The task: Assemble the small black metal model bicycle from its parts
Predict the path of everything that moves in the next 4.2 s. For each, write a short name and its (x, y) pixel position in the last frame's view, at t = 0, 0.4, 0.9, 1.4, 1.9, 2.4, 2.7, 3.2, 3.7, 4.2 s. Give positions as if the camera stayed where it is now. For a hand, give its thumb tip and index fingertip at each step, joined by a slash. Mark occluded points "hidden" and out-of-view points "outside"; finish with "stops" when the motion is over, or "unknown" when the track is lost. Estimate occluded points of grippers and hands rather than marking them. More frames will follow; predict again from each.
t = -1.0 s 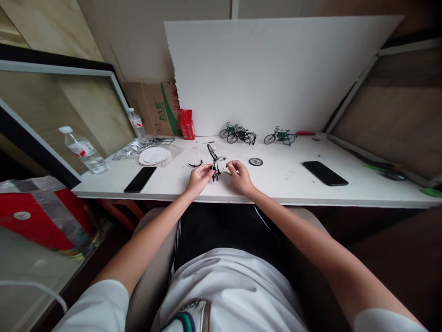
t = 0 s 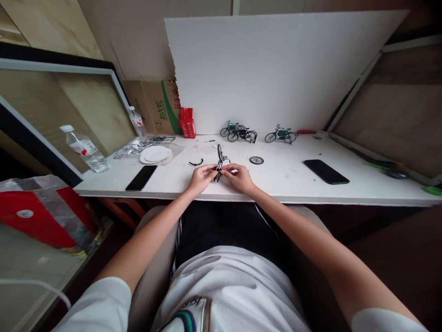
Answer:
partly assembled black model bicycle: (220, 164) (220, 164) (220, 165) (215, 161) (209, 160) stops
left hand: (219, 172)/(218, 166) (220, 172)/(219, 167) (222, 172)/(219, 168) (212, 164)/(212, 164) (207, 161)/(207, 162) stops
right hand: (221, 170)/(221, 170) (221, 172)/(220, 171) (221, 172)/(220, 169) (234, 160)/(234, 160) (227, 164)/(226, 165) (224, 164)/(225, 166) (227, 163)/(226, 164) (225, 164)/(227, 166) stops

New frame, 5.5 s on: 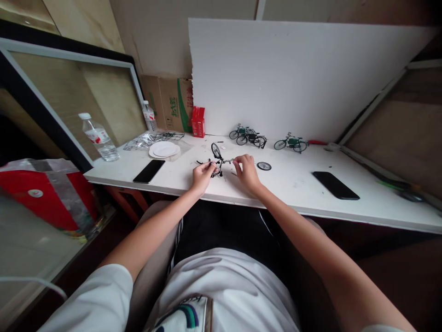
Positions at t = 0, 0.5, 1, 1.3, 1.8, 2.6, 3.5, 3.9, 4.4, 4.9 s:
partly assembled black model bicycle: (218, 160) (224, 166) (227, 167) (227, 168) (228, 169) (228, 170) (228, 170) (227, 169) (227, 169) (224, 166)
small black screwdriver: (236, 175) hidden hidden hidden hidden hidden hidden hidden (240, 176) (244, 162)
left hand: (217, 163)/(216, 164) (224, 169)/(224, 167) (225, 170)/(226, 167) (226, 171)/(227, 168) (227, 171)/(228, 170) (227, 172)/(229, 171) (227, 172)/(229, 169) (225, 170)/(226, 169) (225, 170)/(225, 170) (223, 168)/(223, 168)
right hand: (236, 161)/(234, 162) (227, 171)/(225, 170) (228, 169)/(227, 170) (228, 170)/(226, 170) (228, 170)/(226, 170) (228, 169)/(226, 170) (226, 170)/(226, 170) (237, 163)/(232, 164) (242, 177)/(242, 178) (247, 163)/(244, 163)

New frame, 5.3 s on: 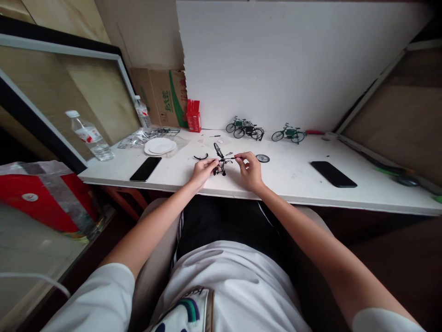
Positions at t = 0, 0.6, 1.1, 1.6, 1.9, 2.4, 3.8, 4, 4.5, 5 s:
right hand: (236, 158)/(234, 159) (235, 159)/(233, 160) (234, 159)/(233, 161) (233, 160)/(234, 165) (234, 160)/(237, 172) (230, 164)/(230, 166) (229, 165)/(229, 169) (230, 164)/(231, 173) (229, 164)/(230, 167) (229, 166)/(229, 169)

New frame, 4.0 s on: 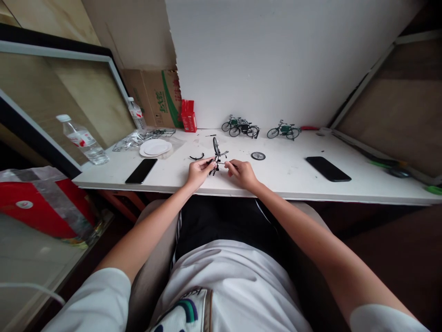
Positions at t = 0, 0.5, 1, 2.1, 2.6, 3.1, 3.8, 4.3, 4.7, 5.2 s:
right hand: (225, 163)/(227, 172) (225, 163)/(226, 166) (224, 165)/(225, 168) (224, 165)/(221, 169) (225, 165)/(223, 173) (229, 158)/(227, 164) (228, 164)/(227, 163) (223, 166)/(221, 164) stops

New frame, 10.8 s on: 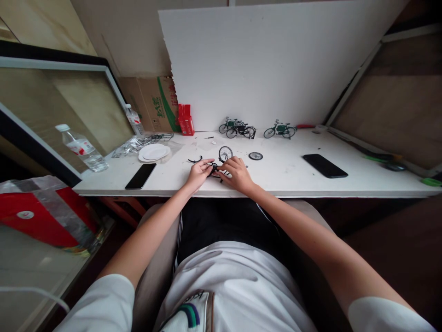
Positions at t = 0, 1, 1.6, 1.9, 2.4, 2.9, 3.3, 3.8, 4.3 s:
partly assembled black model bicycle: (221, 164) (219, 163) (215, 158) stops
left hand: (216, 166)/(214, 160) (214, 164)/(211, 158) (210, 161)/(206, 158) (210, 162)/(206, 159) (210, 163)/(206, 161) stops
right hand: (217, 173)/(217, 170) (220, 169)/(220, 170) (232, 157)/(236, 169) (230, 174)/(236, 171) (232, 163)/(230, 163) (226, 164)/(224, 165) stops

